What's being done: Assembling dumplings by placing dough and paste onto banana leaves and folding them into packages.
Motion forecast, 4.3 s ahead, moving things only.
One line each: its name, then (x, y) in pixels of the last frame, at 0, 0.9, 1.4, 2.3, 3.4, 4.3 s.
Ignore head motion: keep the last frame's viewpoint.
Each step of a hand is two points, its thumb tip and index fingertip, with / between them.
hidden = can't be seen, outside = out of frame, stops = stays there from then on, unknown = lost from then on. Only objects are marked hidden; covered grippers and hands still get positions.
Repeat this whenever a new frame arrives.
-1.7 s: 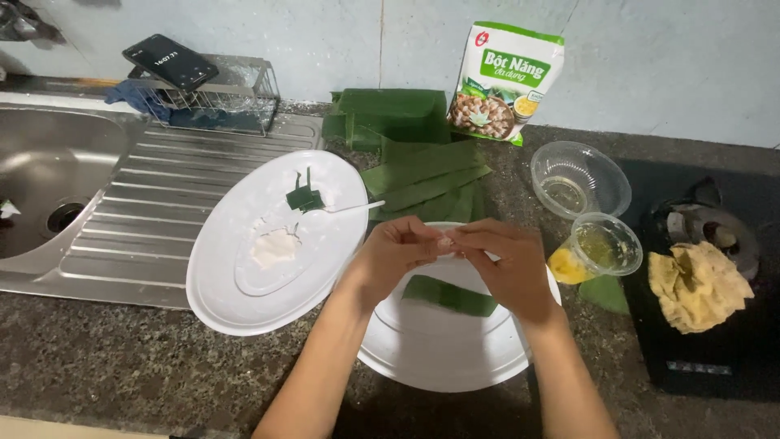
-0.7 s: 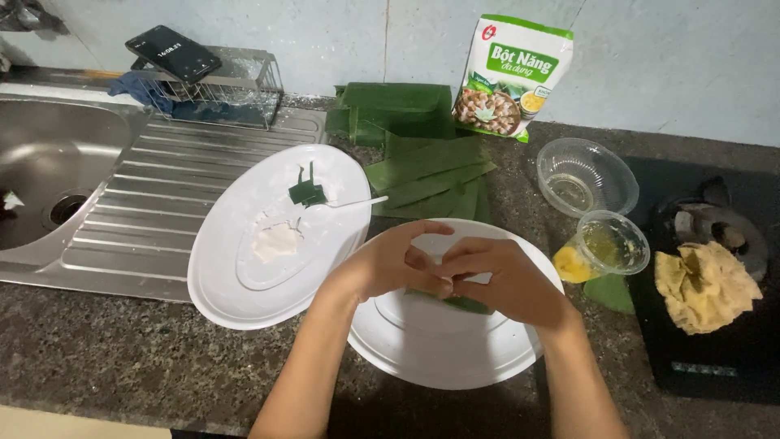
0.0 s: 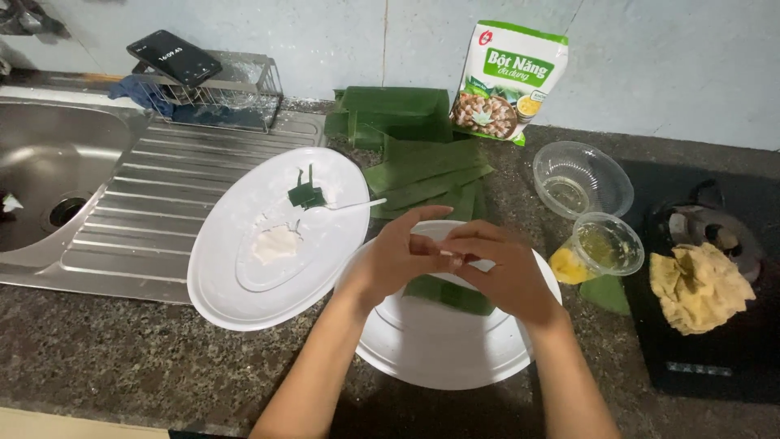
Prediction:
small piece of white dough: (448, 254) (448, 245) (441, 265) hidden (451, 249) (452, 238)
left hand: (463, 268)/(452, 212) (457, 259)/(444, 204) (453, 285)/(446, 221) (462, 267)/(454, 212) (461, 258)/(450, 209) (460, 242)/(457, 225)
right hand: (448, 262)/(444, 248) (441, 253)/(436, 230) (442, 278)/(427, 259) (445, 261)/(436, 244) (455, 252)/(445, 237) (462, 244)/(456, 228)

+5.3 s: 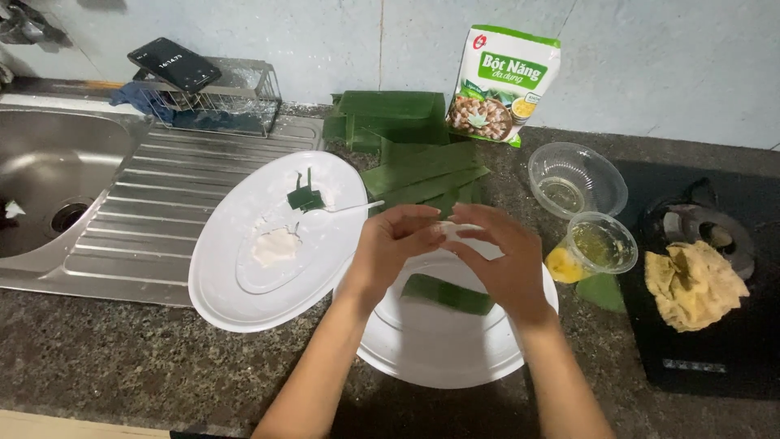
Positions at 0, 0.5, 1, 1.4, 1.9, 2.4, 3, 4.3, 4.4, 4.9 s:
small piece of white dough: (447, 229) (447, 242) (447, 248) hidden hidden hidden (452, 241) hidden hidden hidden
left hand: (450, 232)/(443, 212) (457, 248)/(445, 212) (475, 261)/(449, 215) (460, 262)/(453, 222) (462, 266)/(451, 217) (460, 262)/(448, 211) (453, 246)/(452, 228) (457, 259)/(445, 223) (462, 262)/(448, 226) (465, 255)/(455, 219)
right hand: (446, 243)/(454, 206) (445, 246)/(443, 230) (454, 248)/(443, 240) (448, 254)/(437, 240) (449, 258)/(441, 244) (445, 256)/(437, 240) (457, 245)/(451, 233) (450, 253)/(443, 241) stops

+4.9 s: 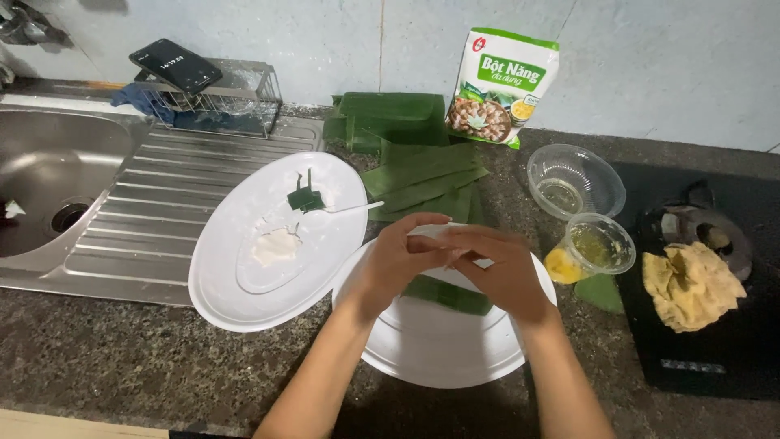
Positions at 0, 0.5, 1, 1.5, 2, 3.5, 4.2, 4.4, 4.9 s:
small piece of white dough: hidden (450, 247) (445, 236) (445, 229) (441, 247) hidden hidden (444, 236) (449, 226)
left hand: (464, 256)/(454, 219) (445, 251)/(444, 223) (447, 241)/(445, 228) (454, 239)/(448, 224) (452, 256)/(443, 219) (449, 225)/(440, 179) (449, 242)/(442, 197) (439, 237)/(434, 200) (445, 234)/(444, 221)
right hand: (450, 257)/(437, 238) (453, 251)/(444, 235) (458, 240)/(448, 235) (445, 237)/(449, 214) (448, 250)/(441, 239) (439, 216)/(427, 199) (442, 237)/(435, 219) (443, 240)/(441, 218) (451, 230)/(451, 213)

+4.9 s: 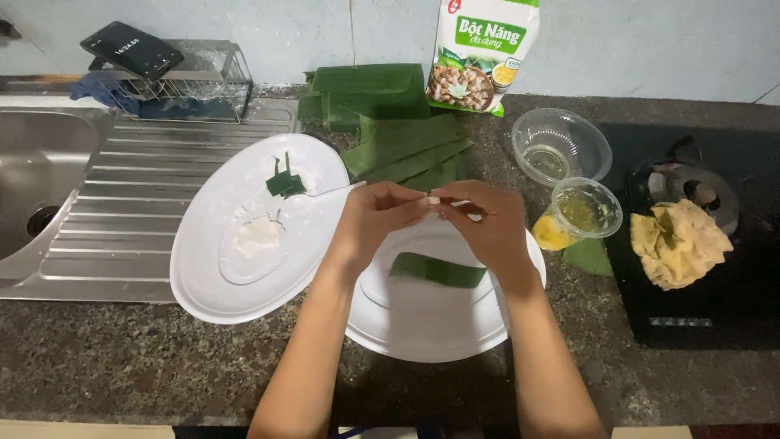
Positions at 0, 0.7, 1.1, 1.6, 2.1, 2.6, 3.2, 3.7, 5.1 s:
small piece of white dough: (433, 201) (428, 200) (438, 217) (437, 209) (437, 201) (436, 194) (437, 192) (435, 190) (438, 205)
left hand: (429, 209)/(428, 197) (434, 201)/(429, 188) (436, 220)/(421, 181) (437, 227)/(426, 181) (439, 225)/(433, 179) (440, 194)/(436, 181) (437, 192)/(436, 181) (439, 192)/(436, 183) (439, 209)/(432, 175)
right hand: (436, 205)/(434, 188) (430, 215)/(435, 175) (431, 216)/(422, 206) (430, 217)/(423, 207) (429, 221)/(421, 206) (439, 203)/(436, 183) (444, 194)/(440, 196) (443, 195)/(439, 192) (440, 218)/(442, 175)

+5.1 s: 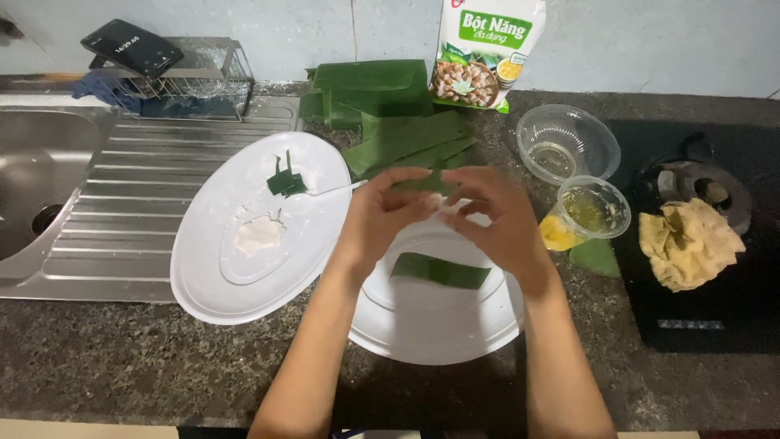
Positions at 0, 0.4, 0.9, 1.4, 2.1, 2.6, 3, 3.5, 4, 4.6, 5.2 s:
left hand: (439, 208)/(433, 173) (442, 222)/(429, 181) (431, 210)/(428, 190) (435, 209)/(431, 194) (444, 214)/(434, 192) (436, 221)/(421, 183) (435, 224)/(425, 189) (440, 223)/(427, 181) (445, 224)/(434, 181) (445, 187)/(443, 166) (440, 187)/(437, 164)
right hand: (441, 217)/(442, 173) (434, 220)/(428, 202) (446, 209)/(440, 192) (441, 201)/(436, 191) (433, 209)/(432, 179) (428, 214)/(423, 201) (429, 226)/(420, 207) (429, 221)/(421, 206) (432, 221)/(423, 207) (427, 199)/(433, 175) (426, 207)/(433, 170)

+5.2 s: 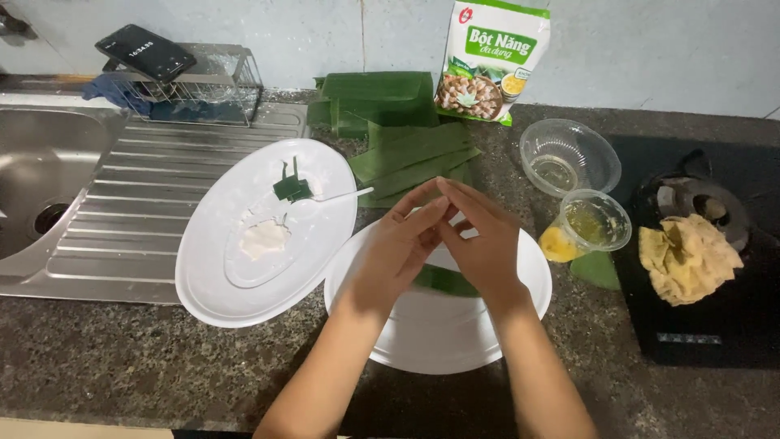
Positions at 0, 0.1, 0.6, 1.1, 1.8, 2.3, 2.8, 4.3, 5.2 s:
left hand: (448, 197)/(444, 174) (450, 201)/(444, 177) (452, 201)/(445, 184) (452, 211)/(429, 176) (442, 243)/(425, 182) (443, 237)/(431, 180) (444, 235)/(432, 181) (439, 224)/(433, 192) (441, 220)/(441, 203)
right hand: (433, 215)/(440, 180) (435, 214)/(439, 183) (444, 204)/(442, 183) (436, 211)/(437, 187) (427, 236)/(425, 221) (432, 230)/(423, 214) (436, 233)/(426, 213) (440, 227)/(434, 206) (447, 217)/(443, 202)

